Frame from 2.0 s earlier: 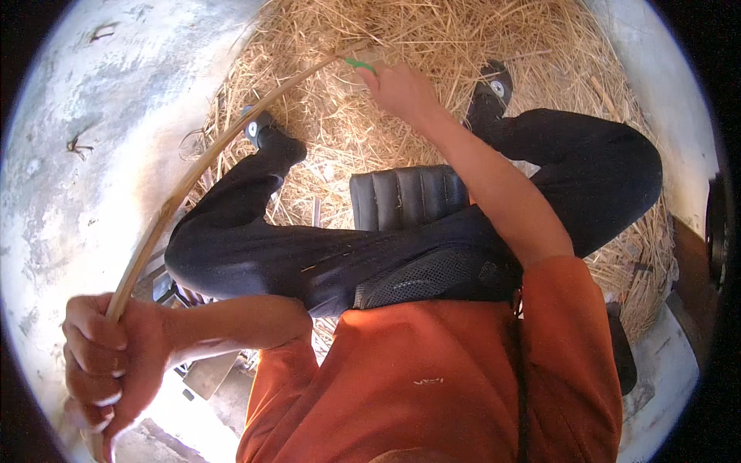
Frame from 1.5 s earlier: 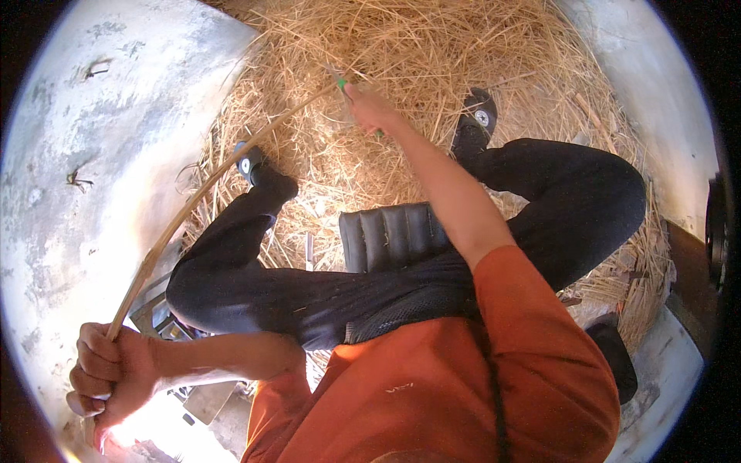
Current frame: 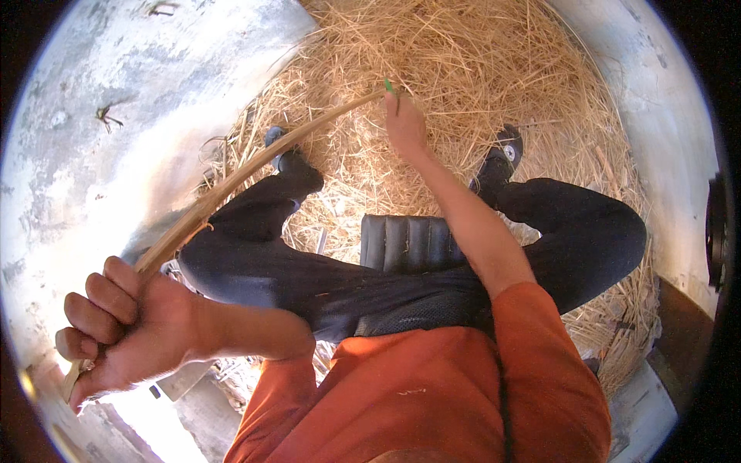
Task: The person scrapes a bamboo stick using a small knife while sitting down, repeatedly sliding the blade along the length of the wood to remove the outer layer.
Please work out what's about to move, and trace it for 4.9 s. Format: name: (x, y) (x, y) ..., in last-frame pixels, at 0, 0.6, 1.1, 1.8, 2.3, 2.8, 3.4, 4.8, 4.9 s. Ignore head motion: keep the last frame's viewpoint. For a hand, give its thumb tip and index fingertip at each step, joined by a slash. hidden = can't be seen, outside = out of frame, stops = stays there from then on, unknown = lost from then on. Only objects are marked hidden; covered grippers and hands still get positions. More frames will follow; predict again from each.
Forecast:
long bamboo stick: (234, 182) (234, 219) (250, 210) (254, 215) (255, 220) (263, 225) (235, 215) (243, 194) (243, 200)
green utility knife: (390, 89) (349, 156) (342, 180) (341, 183) (356, 173) (374, 160) (360, 162) (400, 117) (394, 115)
left hand: (71, 413)/(97, 332) outside/(135, 393) outside/(145, 408) (130, 456)/(161, 413) (131, 434)/(156, 392) outside/(174, 415) (93, 382)/(137, 372) (103, 444)/(131, 387) (103, 445)/(128, 386)
right hand: (390, 95)/(395, 108) (355, 173)/(374, 186) (355, 190)/(372, 197) (356, 193)/(376, 204) (357, 192)/(383, 191) (380, 178)/(404, 184) (377, 165)/(382, 207) (410, 134)/(417, 149) (400, 134)/(402, 149)

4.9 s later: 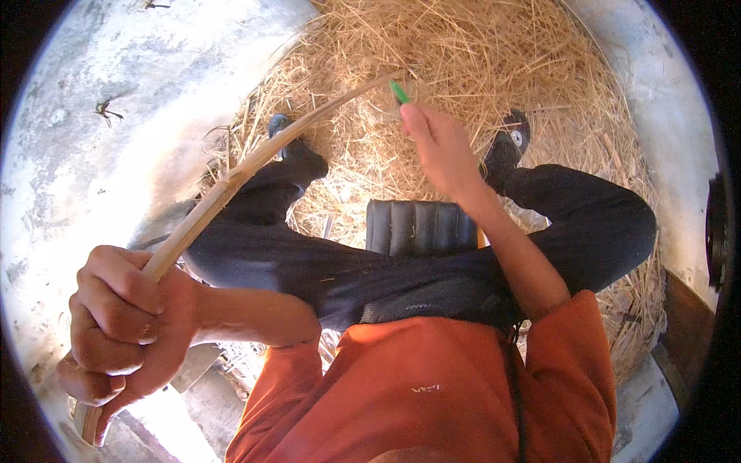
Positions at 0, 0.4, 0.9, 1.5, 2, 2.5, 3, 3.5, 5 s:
long bamboo stick: (239, 177) (249, 197) (264, 200) (264, 191) (262, 189) (263, 190) (259, 192) (262, 191) (219, 233)
green utility knife: (399, 95) (325, 184) (368, 158) (380, 140) (389, 121) (390, 144) (373, 159) (380, 133) (343, 164)
left hand: (92, 435)/(116, 373) outside/(141, 404) outside/(174, 421) (130, 459)/(165, 412) (116, 434)/(149, 389) (117, 440)/(152, 393) (120, 446)/(157, 396) (124, 455)/(160, 402) unknown
right hand: (406, 113)/(409, 130) (347, 201)/(364, 204) (368, 186)/(386, 194) (395, 148)/(394, 193) (397, 139)/(401, 173) (405, 135)/(417, 184) (401, 147)/(412, 210) (393, 150)/(405, 156) (358, 173)/(380, 184)

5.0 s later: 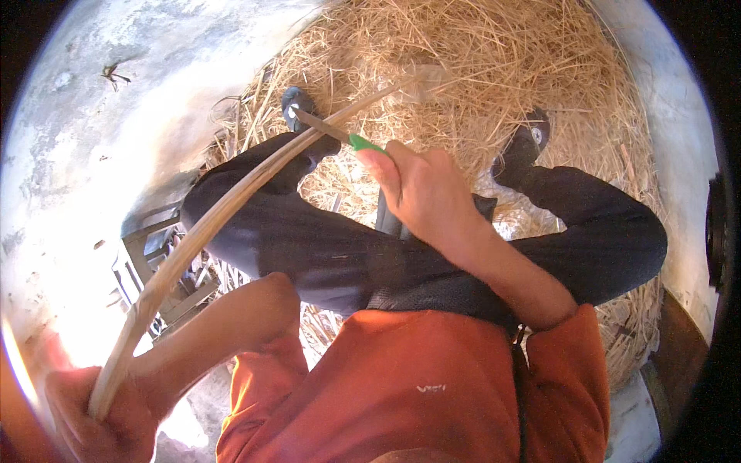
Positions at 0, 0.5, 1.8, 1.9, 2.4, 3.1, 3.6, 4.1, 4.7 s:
long bamboo stick: (222, 210) (231, 201) (245, 186) (244, 190) (236, 202) (251, 215) (253, 222) (241, 206) (246, 207)
green utility knife: (361, 144) (365, 135) (370, 135) (387, 123) (340, 158) (356, 174) (355, 176) (371, 140) (380, 135)
right hand: (378, 155)/(398, 168) (387, 137)/(394, 160) (381, 144)/(390, 161) (385, 142)/(389, 157) (353, 169)/(375, 184) (374, 186)/(400, 212) (378, 180)/(391, 197) (384, 154)/(399, 176) (393, 140)/(409, 169)

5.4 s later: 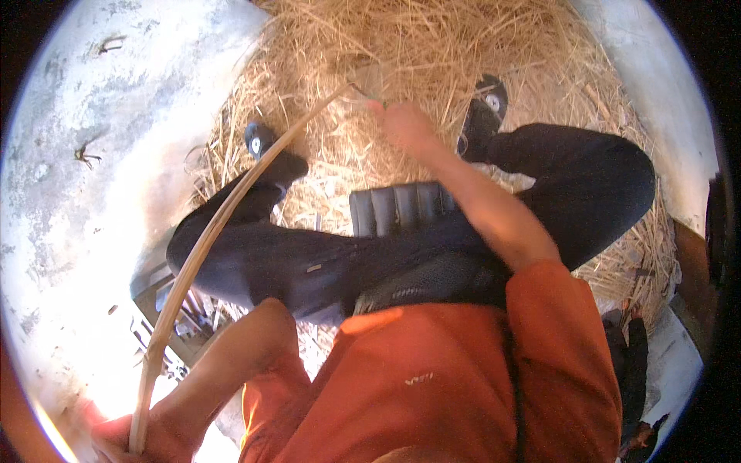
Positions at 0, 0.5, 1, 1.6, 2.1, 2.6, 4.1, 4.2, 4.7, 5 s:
long bamboo stick: (219, 221) (221, 227) (203, 238) (204, 239) (217, 244) (200, 244) (199, 283) (195, 287) (157, 308) (191, 279)
green utility knife: (373, 101) (370, 99) (280, 174) (280, 181) (275, 187) (279, 175) (265, 225) (266, 220) (311, 158) (299, 177)
right hand: (373, 104)/(394, 127) (373, 99)/(389, 113) (298, 175)/(323, 186) (289, 193)/(310, 192) (288, 197)/(312, 201) (293, 188)/(323, 194) (272, 238)/(298, 224) (273, 234)/(298, 219) (324, 171)/(336, 170) (300, 188)/(329, 187)

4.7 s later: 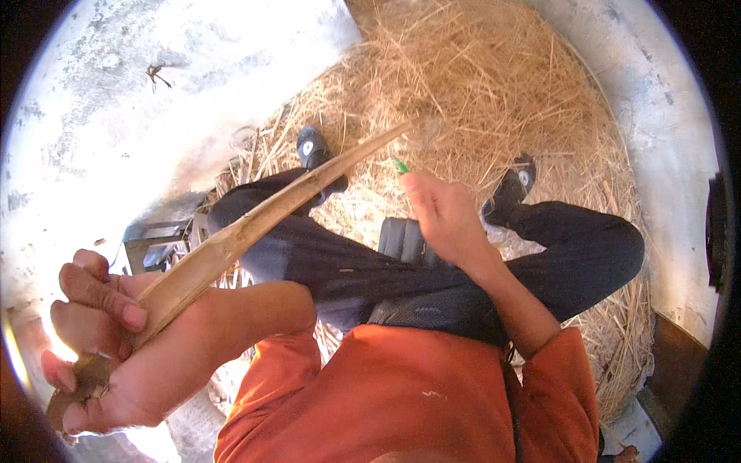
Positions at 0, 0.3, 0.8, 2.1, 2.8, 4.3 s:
long bamboo stick: (262, 219) (280, 218) (255, 203) (272, 183) (291, 191) (244, 197)
green utility knife: (401, 167) (378, 180) (409, 159) (409, 132) (412, 135) (393, 150)
left hand: (80, 435)/(57, 364) (98, 448)/(59, 370) (54, 381)/(49, 311) (40, 349)/(37, 299) unknown
right hand: (413, 179)/(413, 184) (379, 188)/(398, 198) (414, 164)/(428, 176) (418, 140)/(423, 151) (422, 140)/(430, 148) (401, 167)/(412, 167)

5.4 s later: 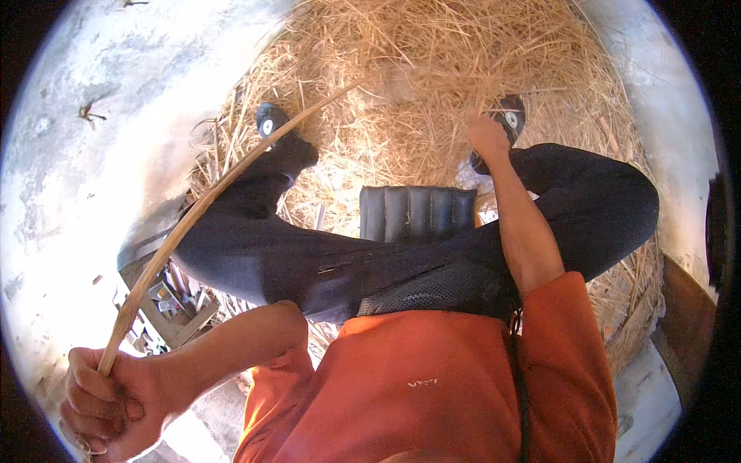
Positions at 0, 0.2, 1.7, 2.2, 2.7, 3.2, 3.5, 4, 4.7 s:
long bamboo stick: (204, 203) (200, 198) (198, 222) (208, 224) (224, 212) (188, 201) (188, 211) (221, 210) (226, 197)
green utility knife: (427, 65) (437, 59) (337, 93) (349, 130) (377, 110) (383, 102) (382, 112) (334, 132) (326, 138)
right hand: (461, 111)/(463, 106) (437, 78)/(439, 89) (348, 104)/(368, 125) (362, 137)/(383, 160) (381, 123)/(397, 147) (388, 111)/(384, 137) (387, 122)/(382, 145) (339, 142)/(353, 163) (347, 144)/(365, 166)

